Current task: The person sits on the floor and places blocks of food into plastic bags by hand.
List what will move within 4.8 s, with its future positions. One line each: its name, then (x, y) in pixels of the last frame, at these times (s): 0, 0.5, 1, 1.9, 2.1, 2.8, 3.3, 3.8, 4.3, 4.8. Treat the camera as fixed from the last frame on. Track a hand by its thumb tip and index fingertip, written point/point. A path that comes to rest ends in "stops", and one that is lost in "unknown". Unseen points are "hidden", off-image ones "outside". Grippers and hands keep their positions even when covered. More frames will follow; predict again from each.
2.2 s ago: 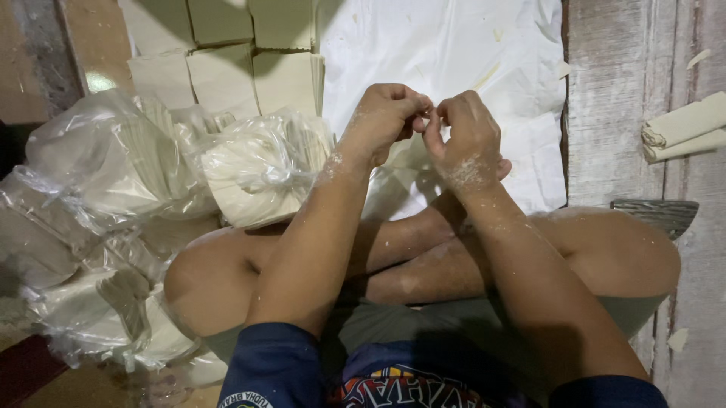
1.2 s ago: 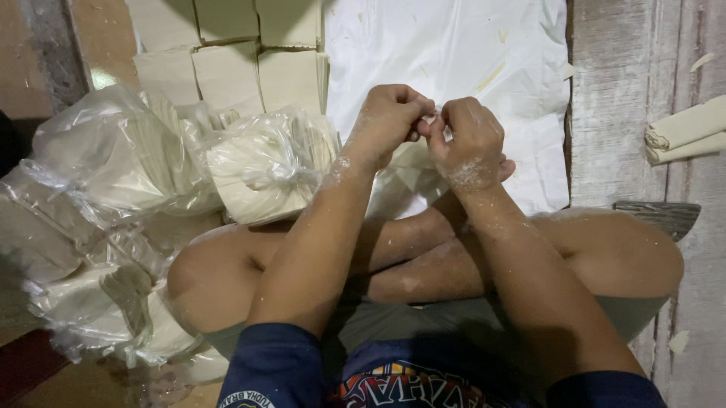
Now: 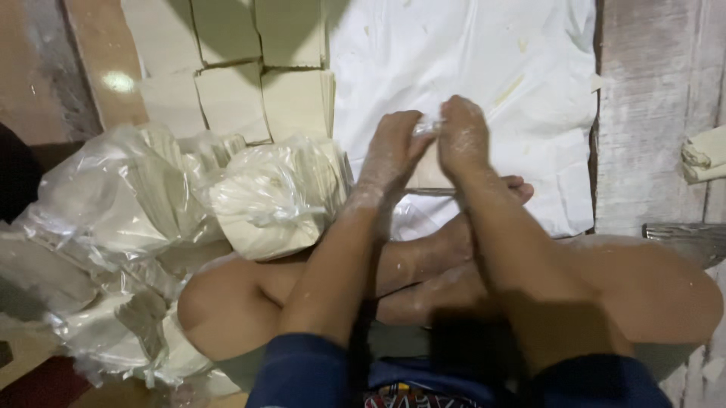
clear bag of square dough sheets: (429, 162) (425, 157) (441, 165) (437, 155) (432, 152) (279, 206) (259, 204) (243, 230) stops
clear plastic bag: hidden hidden hidden hidden hidden hidden (359, 214) (354, 210) (424, 243) (459, 296)
left hand: (439, 137)/(426, 120) (393, 129)/(387, 134) (433, 130)/(426, 114) (424, 139)/(406, 122) (437, 154)/(391, 120) (246, 202)/(217, 174) (259, 195)/(178, 164) (234, 266)/(190, 235) (423, 301)/(385, 219) (425, 288)/(423, 286)
right hand: (440, 107)/(446, 117) (465, 131)/(477, 132) (434, 135)/(423, 98) (461, 116)/(465, 115) (431, 135)/(458, 122) (296, 160)/(323, 153) (363, 173)/(379, 157) (370, 206)/(370, 198) (460, 236)/(464, 228) (476, 304)/(515, 235)

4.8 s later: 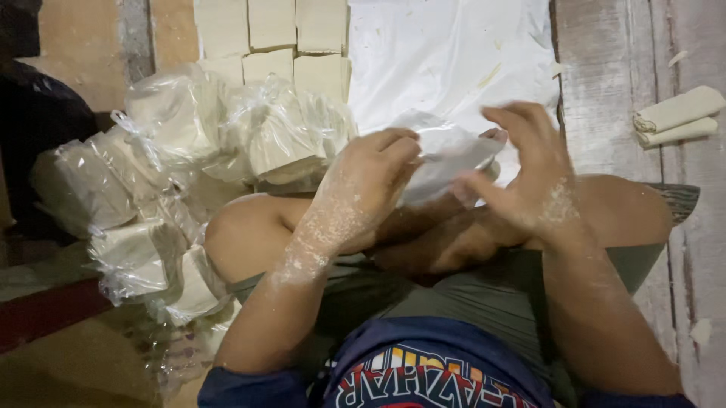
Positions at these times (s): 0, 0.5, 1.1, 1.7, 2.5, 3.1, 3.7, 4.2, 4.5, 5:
clear plastic bag: (445, 156) (407, 105) (422, 174) (449, 173) (449, 183) (513, 161) (484, 166) (487, 177) (490, 177) (481, 170)
left hand: (419, 159)/(417, 160) (307, 80)/(310, 100) (365, 140)/(328, 110) (410, 162)/(413, 165) (399, 170)/(411, 170) (413, 137)/(405, 122) (199, 52)/(194, 57) (229, 80)/(201, 80) (232, 81)/(204, 63) (232, 82)/(211, 64)
right hand: (460, 180)/(485, 113) (563, 101)/(522, 109) (460, 154)/(457, 194) (457, 177)/(486, 141) (466, 186)/(480, 199) (573, 149)/(576, 120) (524, 153)/(521, 160) (526, 157)/(525, 163) (527, 156)/(527, 161) (522, 157)/(521, 164)

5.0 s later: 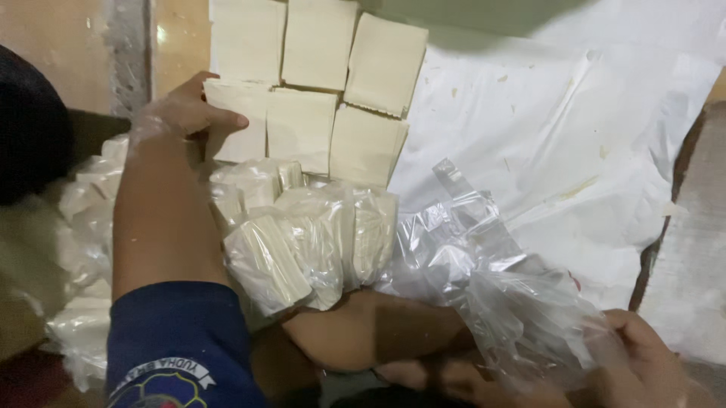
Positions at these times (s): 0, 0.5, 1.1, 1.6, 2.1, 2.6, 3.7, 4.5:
clear plastic bag: (533, 323) (535, 323) (540, 319) (538, 319) (527, 320) (543, 340) (451, 312) (494, 254)
stack of square dough sheets: (238, 119) (240, 123) (237, 129) (236, 127) (146, 139) (448, 400) (457, 354) (530, 249)
left hand: (244, 122)/(219, 79) (253, 125)/(214, 83) (249, 132)/(229, 120) (254, 123)/(217, 128) (167, 137)/(132, 125) (418, 357)/(366, 274) (441, 290)/(421, 254) (509, 218)/(472, 170)
right hand: (590, 330)/(585, 336) (589, 326)/(589, 327) (592, 323)/(596, 323) (593, 323)/(603, 299) (585, 323)/(574, 327) (589, 337)/(584, 343) (520, 395)/(547, 384) (526, 336)/(512, 337)

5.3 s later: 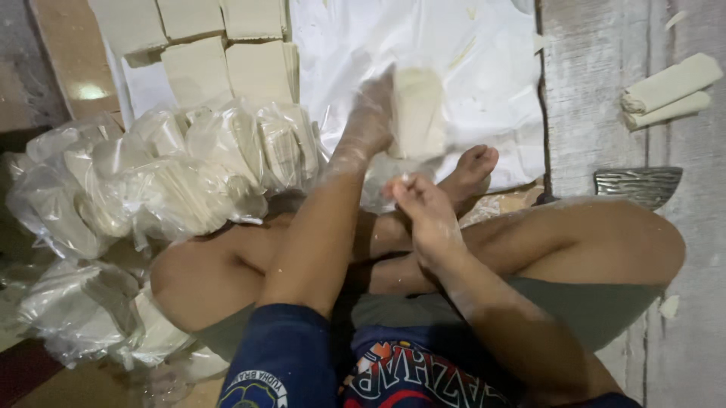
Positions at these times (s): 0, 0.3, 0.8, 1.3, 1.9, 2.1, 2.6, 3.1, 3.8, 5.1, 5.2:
clear plastic bag: (403, 125) (404, 138) (390, 158) (404, 173) (400, 154) (399, 150) (405, 137) (400, 141) (404, 132) stops
stack of square dough sheets: (415, 113) (416, 126) (396, 145) (407, 175) (400, 156) (399, 153) (407, 143) (400, 146) (404, 137) (410, 139) (410, 137)
left hand: (392, 124)/(390, 66) (369, 128)/(361, 85) (332, 139)/(330, 153) (401, 143)/(407, 126) (409, 123)/(416, 128) (409, 109)/(412, 120) (389, 152)/(383, 102) (418, 138)/(405, 105) (391, 86)/(397, 93) (394, 157)/(406, 96) (397, 156)/(410, 100)
right hand: (394, 183)/(390, 191) (428, 175)/(425, 193) (418, 156)/(421, 177) (402, 150)/(393, 97) (414, 124)/(417, 115) (414, 115)/(413, 103) (466, 92)/(465, 80) (417, 95)/(421, 112) (404, 115)/(410, 110) (406, 146)/(426, 103) (405, 149)/(420, 115)

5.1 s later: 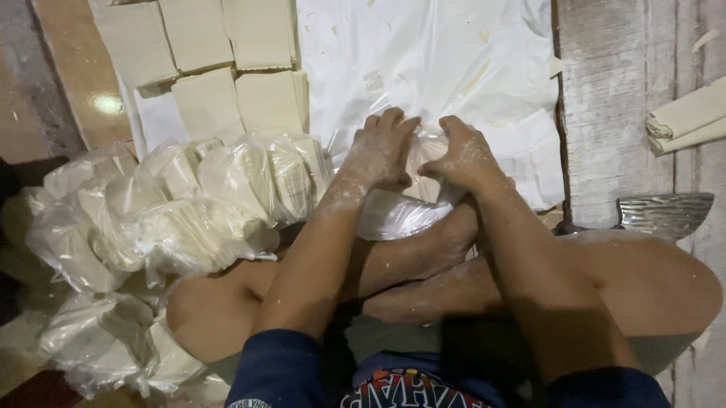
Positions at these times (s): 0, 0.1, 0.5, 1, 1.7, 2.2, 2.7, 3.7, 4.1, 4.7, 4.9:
clear plastic bag: (422, 164) (423, 162) (345, 108) (93, 100) (102, 118) stops
stack of square dough sheets: (422, 168) (423, 166) (345, 108) (97, 101) (103, 120) stops
clear plastic bag: hidden hidden (408, 185) (391, 166) (417, 198) (334, 358) (370, 286) (461, 259) (420, 247) (450, 192) (462, 181)
left hand: (405, 183)/(418, 121) (408, 181)/(422, 125) (332, 133)/(301, 98) (84, 147)/(65, 143) (398, 206)/(397, 201) (322, 318)/(349, 306) (291, 230)/(293, 215) (441, 286)/(435, 273) (336, 246)/(335, 242) (206, 123)/(185, 115) (205, 121)/(175, 106)
right hand: (418, 173)/(439, 128) (417, 177)/(432, 140) (423, 121)/(422, 120) (393, 184)/(396, 182) (444, 233)/(459, 222) (412, 291)/(413, 263) (437, 242)/(440, 255) (441, 232)/(447, 259) (482, 227)/(471, 201) (479, 199)/(486, 188) (501, 184)/(489, 185)

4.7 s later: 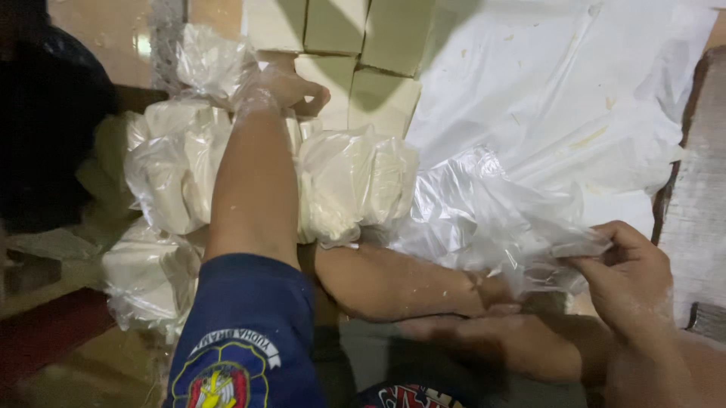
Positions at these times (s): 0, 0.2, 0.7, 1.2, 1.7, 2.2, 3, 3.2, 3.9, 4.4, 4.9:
clear plastic bag: (533, 236) (549, 229) (576, 214) (609, 249) (576, 266) (505, 210) (498, 237) (474, 244) (491, 243) (488, 234) (495, 227)
stack of square dough sheets: (323, 88) (324, 88) (311, 70) (524, 314) (558, 257) (502, 179) (505, 232) (480, 242) (491, 250) (485, 240) (492, 232)
left hand: (317, 99)/(299, 85) (319, 97)/(290, 73) (326, 79)/(294, 35) (502, 344)/(455, 250) (531, 292)/(552, 237) (508, 167)/(466, 140) (477, 212)/(490, 206) (431, 206)/(443, 193) (486, 238)/(501, 220) (502, 209)/(501, 213) (492, 212)/(484, 203)
right hand: (564, 252)/(575, 243) (593, 245)/(578, 241) (554, 231)/(569, 243) (613, 263)/(593, 278) (595, 298)/(584, 300) (521, 316)/(515, 295) (560, 242)/(545, 255) (536, 257)/(527, 273) (494, 230)/(501, 192) (503, 222)/(512, 204) (548, 202)/(558, 187)

